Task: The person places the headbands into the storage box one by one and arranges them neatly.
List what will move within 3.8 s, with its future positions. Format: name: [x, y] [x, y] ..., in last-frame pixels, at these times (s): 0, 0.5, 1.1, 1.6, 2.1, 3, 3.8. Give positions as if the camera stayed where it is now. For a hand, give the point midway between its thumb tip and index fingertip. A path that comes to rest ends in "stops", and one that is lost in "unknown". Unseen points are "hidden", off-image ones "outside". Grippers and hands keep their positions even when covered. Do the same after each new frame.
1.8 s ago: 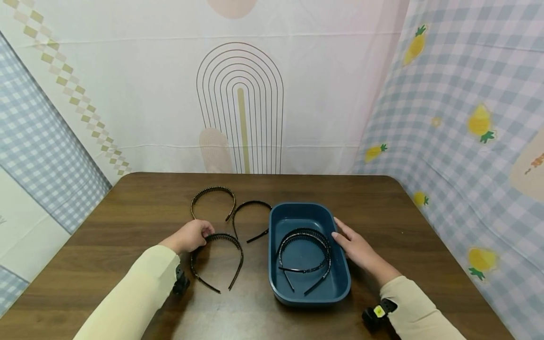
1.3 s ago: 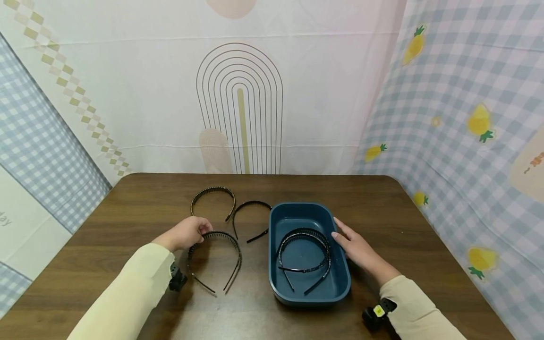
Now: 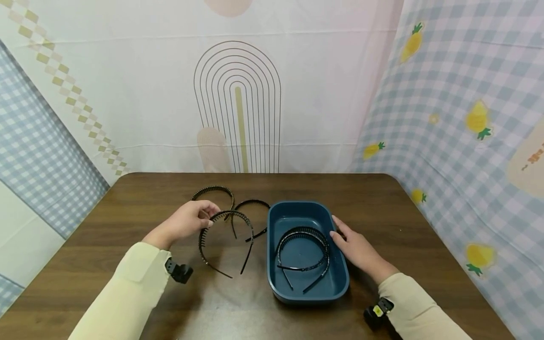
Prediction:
black toothed headband: [230, 213] [242, 206] [259, 202] [280, 205] [296, 211] [305, 218] [306, 225]
left hand: [218, 218] [229, 212] [247, 208] [267, 210] [283, 214] [297, 220] [301, 223]

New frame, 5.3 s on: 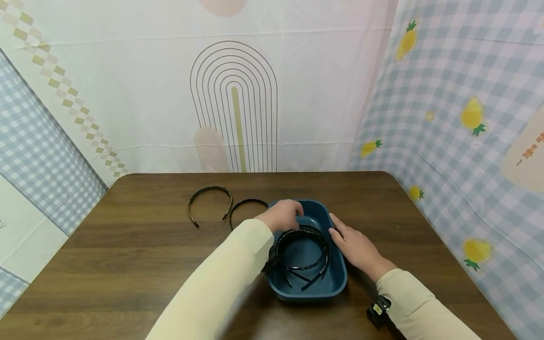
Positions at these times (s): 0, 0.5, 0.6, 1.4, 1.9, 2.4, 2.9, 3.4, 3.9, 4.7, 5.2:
left hand: [302, 221] [299, 209] [298, 207] [272, 194] [253, 189] [238, 187] [221, 185] [206, 187] [196, 191] [191, 199] [188, 203]

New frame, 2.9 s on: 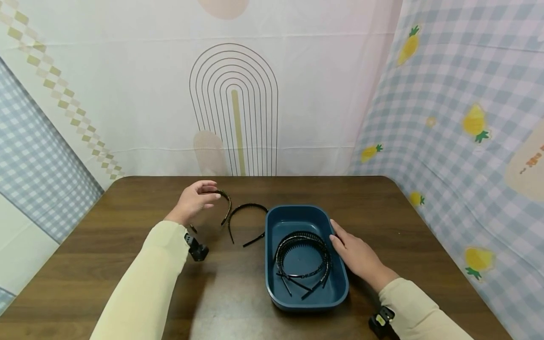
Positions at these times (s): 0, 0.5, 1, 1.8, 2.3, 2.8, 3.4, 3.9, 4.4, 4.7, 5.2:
gold-brown toothed headband: [218, 192] [218, 192] [218, 192] [218, 192] [218, 192] [218, 192] [214, 184] [213, 186] [212, 188] [206, 187] [203, 186]
left hand: [220, 190] [205, 191] [194, 195] [189, 203] [186, 207] [189, 210] [189, 211] [187, 211] [184, 211] stops

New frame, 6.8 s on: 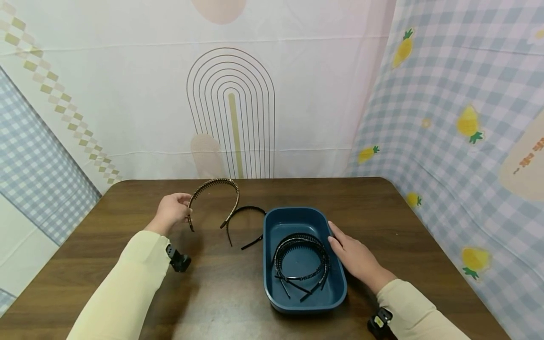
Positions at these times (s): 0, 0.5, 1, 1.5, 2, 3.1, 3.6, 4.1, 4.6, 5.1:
gold-brown toothed headband: [218, 180] [225, 179] [237, 178] [250, 183] [262, 189] [283, 204] [289, 209] [294, 212] [295, 214] [296, 218]
left hand: [194, 204] [199, 203] [211, 200] [224, 204] [234, 208] [256, 219] [261, 219] [271, 220] [273, 221] [279, 227]

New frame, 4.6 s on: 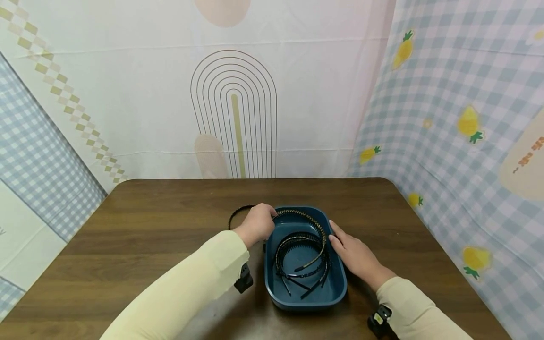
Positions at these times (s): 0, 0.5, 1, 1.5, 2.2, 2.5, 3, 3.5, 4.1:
gold-brown toothed headband: [296, 212] [297, 216] [298, 223] [299, 226] [299, 231] stops
left hand: [275, 220] [280, 225] [281, 233] [282, 236] [283, 232] [281, 227] [273, 217] [264, 212] [250, 203]

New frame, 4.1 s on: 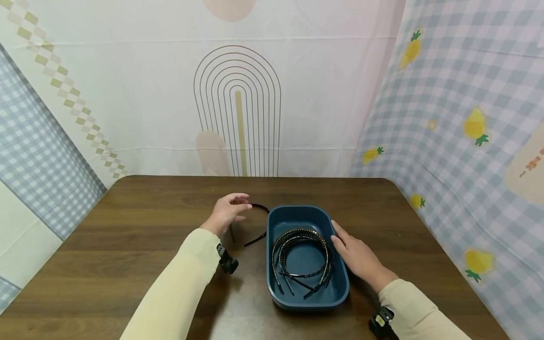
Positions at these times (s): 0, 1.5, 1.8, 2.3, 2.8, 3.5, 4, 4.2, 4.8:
thin black headband: [255, 205] [255, 205] [255, 205] [255, 205] [253, 202] [252, 201] [253, 202] [252, 201] [247, 194]
left hand: [252, 201] [246, 201] [246, 202] [245, 204] [245, 205] [241, 206] [241, 206] [239, 206] [231, 201]

